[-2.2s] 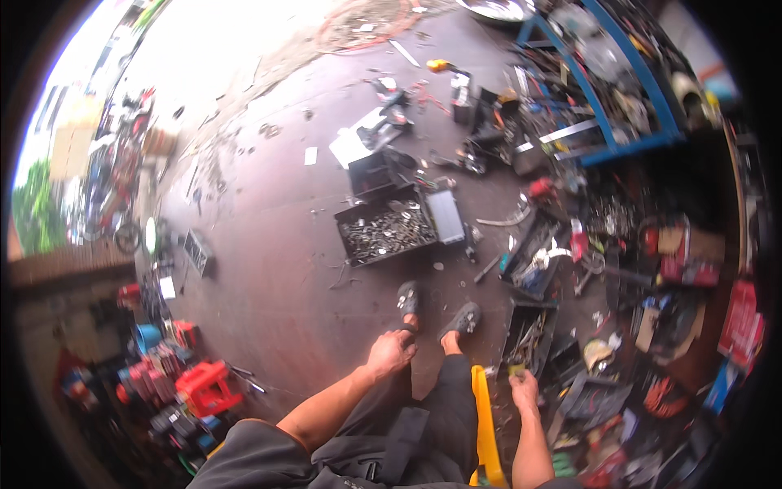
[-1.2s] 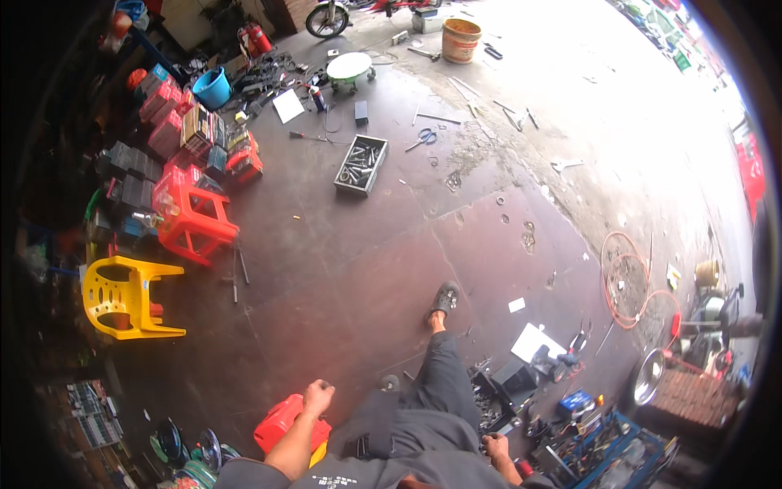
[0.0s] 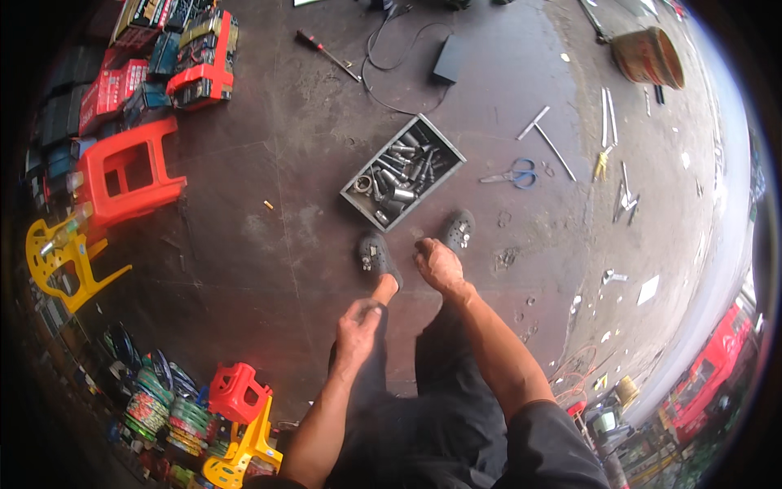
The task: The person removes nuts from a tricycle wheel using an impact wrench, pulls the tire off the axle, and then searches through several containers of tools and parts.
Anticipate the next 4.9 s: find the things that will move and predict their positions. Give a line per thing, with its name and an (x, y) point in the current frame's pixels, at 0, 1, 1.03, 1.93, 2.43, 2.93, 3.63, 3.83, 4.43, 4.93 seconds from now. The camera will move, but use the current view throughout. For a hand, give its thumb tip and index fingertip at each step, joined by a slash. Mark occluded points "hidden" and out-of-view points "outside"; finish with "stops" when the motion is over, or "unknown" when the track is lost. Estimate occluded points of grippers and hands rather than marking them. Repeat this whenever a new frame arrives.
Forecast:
dark metal socket: hidden hidden hidden hidden hidden hidden (448, 346) (500, 385) (591, 389) (536, 409)
left hand: (377, 309)/(377, 305) (397, 273)/(393, 260) (396, 272)/(392, 259) (413, 269)/(408, 258) (413, 266)/(406, 255) (410, 262)/(406, 252) (444, 344)/(437, 330) (514, 410)/(513, 380) (289, 349)/(285, 349) (686, 365)/(687, 363)
right hand: (420, 252)/(421, 243) (383, 187)/(382, 171) (383, 186)/(382, 170) (397, 171)/(403, 155) (407, 167)/(414, 160) (416, 147)/(423, 146) (434, 369)/(441, 342) (474, 394)/(481, 366) (581, 385)/(582, 389) (527, 405)/(526, 405)

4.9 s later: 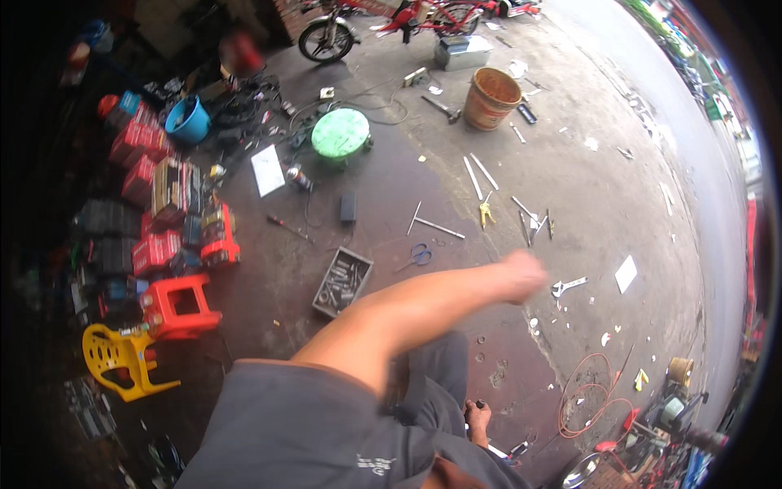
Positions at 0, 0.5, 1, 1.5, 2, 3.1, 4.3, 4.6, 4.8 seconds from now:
cordless impact wrench: hidden (491, 469) (491, 469) (491, 469) (491, 469) (491, 469) outside outside outside
dark metal socket: (480, 405) (504, 441) (549, 396) (464, 390) (443, 429) (490, 475) hidden hidden hidden
left hand: (514, 291)/(517, 290) (582, 275)/(581, 273) (489, 230)/(485, 230) (628, 273)/(624, 271) (589, 345)/(588, 340) (504, 469)/(500, 469) outside outside outside
right hand: (468, 401)/(470, 403) (500, 434)/(497, 437) (552, 388)/(546, 394) (472, 383)/(465, 384) (452, 427)/(448, 425) (487, 478)/(485, 474) outside outside (534, 433)/(537, 433)

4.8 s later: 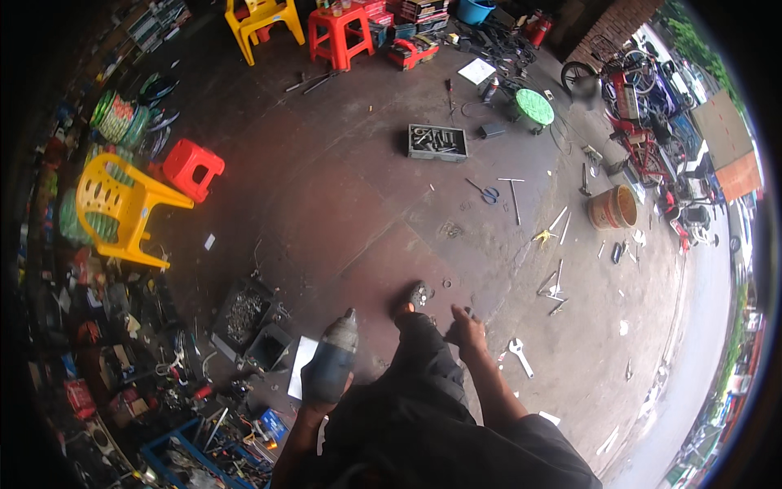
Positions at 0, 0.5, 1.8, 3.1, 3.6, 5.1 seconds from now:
cordless impact wrench: (331, 363) (347, 186) (390, 124) (389, 114) stops
left hand: (349, 366)/(347, 363) (369, 198)/(370, 181) (399, 117)/(402, 125) (397, 105)/(398, 113) (393, 101)/(395, 111) (394, 98)/(397, 110)
right hand: (457, 307)/(455, 316) (508, 220)/(497, 231) (423, 154)/(432, 151) (439, 162)/(440, 162) (439, 165)/(438, 165) (433, 162)/(434, 163)

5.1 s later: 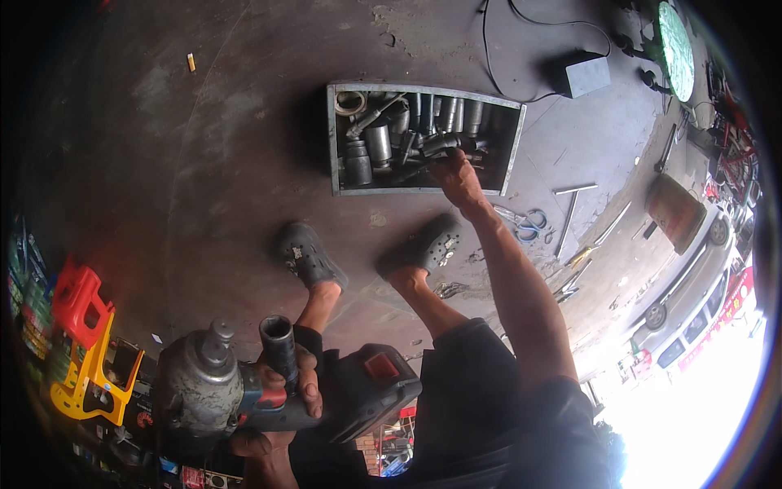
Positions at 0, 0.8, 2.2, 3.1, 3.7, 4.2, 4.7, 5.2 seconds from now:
cordless impact wrench: (250, 391) (258, 391) (281, 390) hidden outside outside outside outside
dark metal socket: (279, 346) (297, 340) (326, 338) outside outside outside outside outside
long steel extension bar: hidden hidden (417, 166) hidden outside outside outside outside
left hand: (259, 456)/(279, 360) (265, 429)/(299, 366) (315, 439)/(324, 349) unknown
right hand: (431, 167)/(433, 156) (453, 175)/(442, 163) (439, 165)/(442, 159) unknown

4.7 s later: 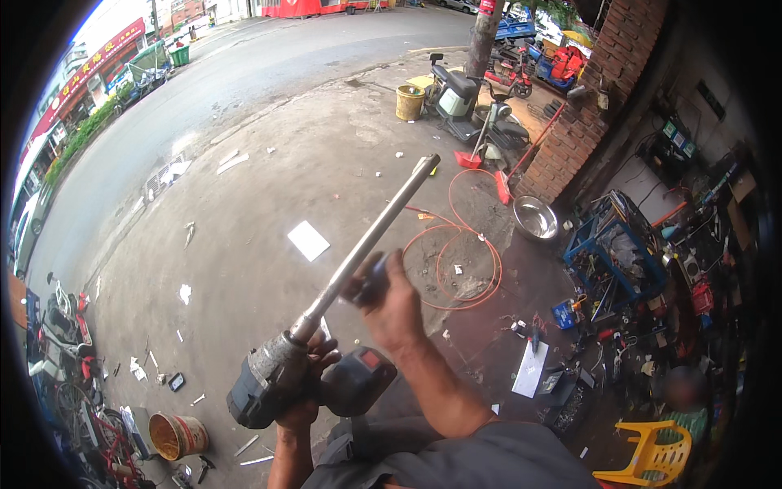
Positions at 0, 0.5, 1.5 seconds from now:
cordless impact wrench: (291, 381) (305, 204) (326, 82)
dark metal socket: (370, 281) (418, 113) (376, 69)
long steel extension bar: (364, 247) (358, 138) (357, 72)
left hand: (299, 383)/(305, 344) (326, 208)/(322, 196) (326, 82)/(328, 78)
right hand: (396, 251)/(371, 260) (435, 102)/(425, 100) (379, 62)/(379, 66)

